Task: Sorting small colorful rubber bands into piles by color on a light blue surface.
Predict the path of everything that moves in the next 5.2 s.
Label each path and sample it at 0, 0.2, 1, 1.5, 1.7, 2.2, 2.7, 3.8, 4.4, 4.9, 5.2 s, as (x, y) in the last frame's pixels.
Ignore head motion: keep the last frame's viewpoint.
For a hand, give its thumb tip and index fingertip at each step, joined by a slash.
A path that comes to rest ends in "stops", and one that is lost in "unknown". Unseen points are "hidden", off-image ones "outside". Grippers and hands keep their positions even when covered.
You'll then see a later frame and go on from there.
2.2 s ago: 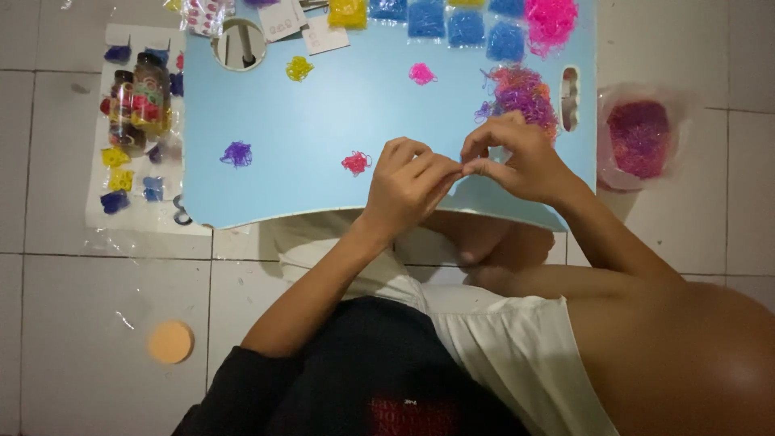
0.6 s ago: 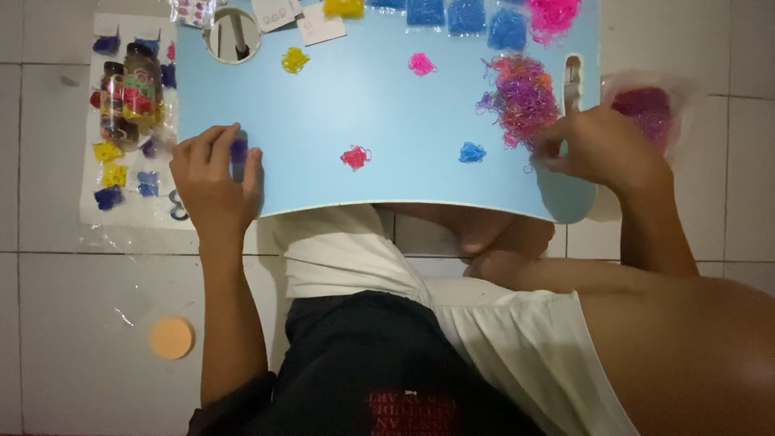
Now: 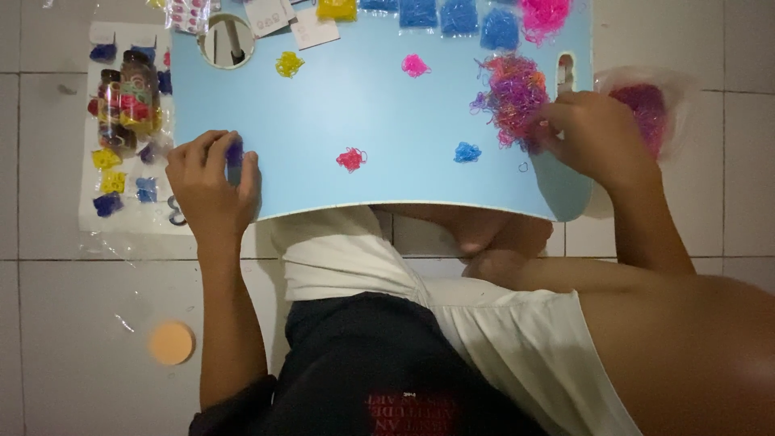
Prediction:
small yellow rubber band: hidden hidden hidden (519, 130) (503, 147) (482, 144) (294, 60) hidden hidden hidden hidden
small pink rubber band: hidden hidden hidden hidden hidden hidden hidden (507, 59) (447, 87) (424, 54) (423, 52)
left hand: (248, 155)/(236, 139) (248, 154)/(235, 137) (253, 150)/(233, 133) (356, 154)/(348, 122) (485, 173)/(479, 135) (471, 148)/(479, 140) (285, 52)/(283, 46) (295, 54)/(295, 38) (371, 86)/(373, 81) (370, 101)/(373, 94) (370, 101)/(373, 94)
right hand: (548, 134)/(539, 121) (531, 150)/(519, 135) (520, 142)/(529, 138) (529, 131)/(532, 126) (513, 144)/(510, 143) (497, 141)/(494, 140) (524, 78)/(521, 70) (512, 61)/(517, 54) (454, 89)/(455, 86) (432, 48)/(431, 45) (434, 59)/(426, 44)

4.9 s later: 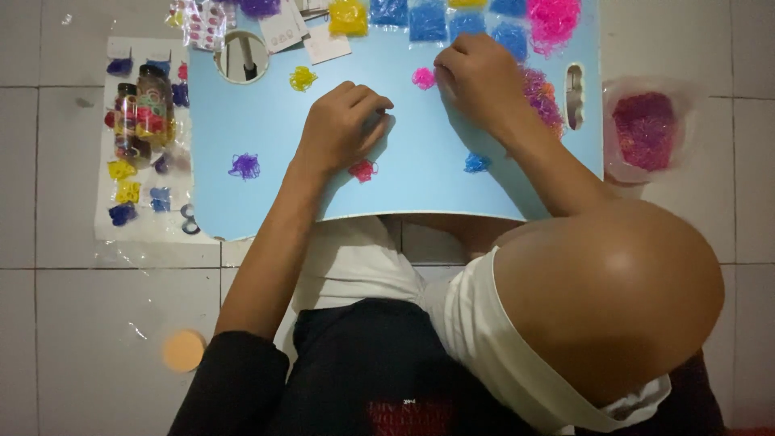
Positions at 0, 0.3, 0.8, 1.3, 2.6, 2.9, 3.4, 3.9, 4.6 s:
small blue rubber band: hidden hidden hidden (515, 74) (464, 153) hidden hidden hidden hidden
left hand: (383, 115)/(386, 108) (383, 114)/(386, 108) (386, 114)/(386, 107) (384, 114)/(385, 108) (380, 112)/(382, 106) (380, 111)/(381, 106) (383, 110)/(384, 105) (384, 110)/(385, 104) (420, 142)/(428, 130)
right hand: (442, 64)/(442, 62) (445, 74)/(437, 61) (428, 90)/(413, 77) (529, 84)/(522, 73) (476, 185)/(465, 149) (485, 173)/(460, 163) (518, 107)/(515, 94) (509, 130)/(506, 118) (464, 146)/(466, 138)

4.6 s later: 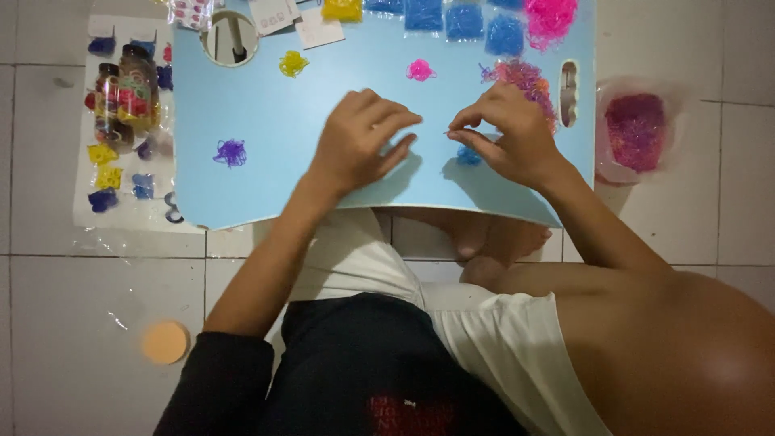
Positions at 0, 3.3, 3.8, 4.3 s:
right hand: (454, 136)/(456, 128) (490, 94)/(490, 85) (491, 90)/(489, 76) (490, 89)/(491, 82)

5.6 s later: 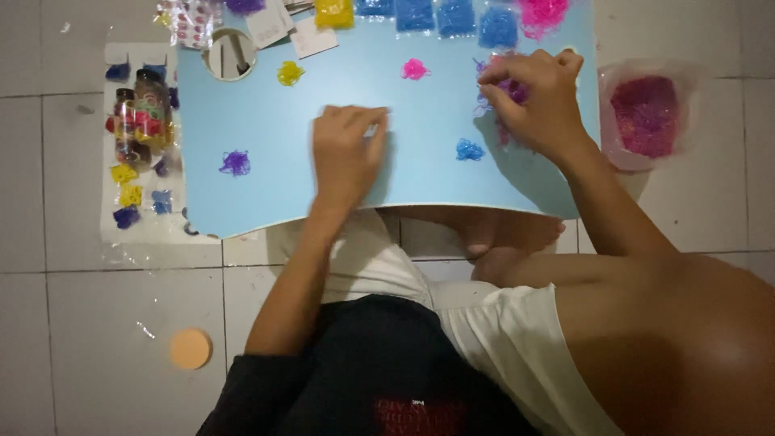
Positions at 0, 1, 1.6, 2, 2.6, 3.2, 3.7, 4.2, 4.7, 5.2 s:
small purple rubber band: (389, 111) (239, 156) hidden hidden hidden hidden hidden hidden hidden hidden
small yellow rubber band: hidden hidden hidden hidden hidden hidden hidden (500, 61) (449, 101) (447, 101)
left hand: (380, 122)/(382, 112) (238, 164)/(232, 155) (248, 164)/(250, 156) (252, 164)/(250, 149) (316, 157)/(321, 143) (351, 122)/(360, 116) (358, 116)/(364, 106) (368, 98)/(379, 93) (445, 110)/(447, 94) (440, 115)/(443, 99)
right hand: (485, 90)/(484, 84) (489, 84)/(485, 77) (499, 80)/(493, 70) (497, 75)/(495, 66) (508, 87)/(501, 78) (483, 71)/(497, 62) (501, 60)/(505, 54) (506, 61)/(510, 59) (452, 103)/(453, 100) (452, 105)/(454, 104)

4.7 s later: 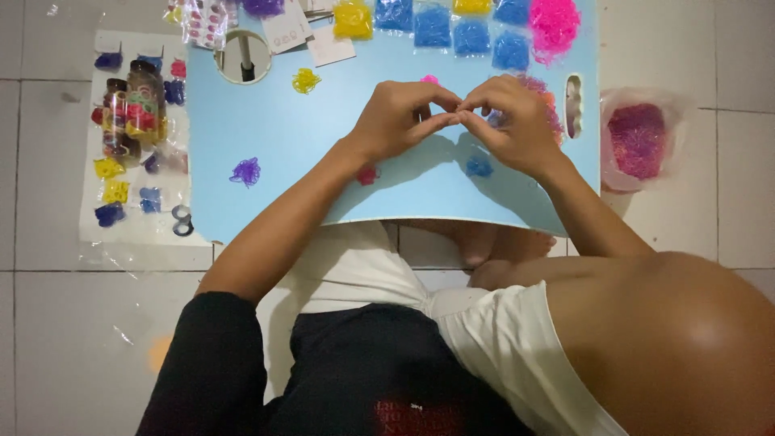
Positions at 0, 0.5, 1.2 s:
small yellow rubber band: (459, 113) (456, 113) (305, 73)
left hand: (455, 122)/(458, 106) (449, 126)/(454, 111) (292, 76)/(297, 62)
right hand: (460, 115)/(462, 112) (460, 117)/(462, 116) (476, 117)/(475, 111)

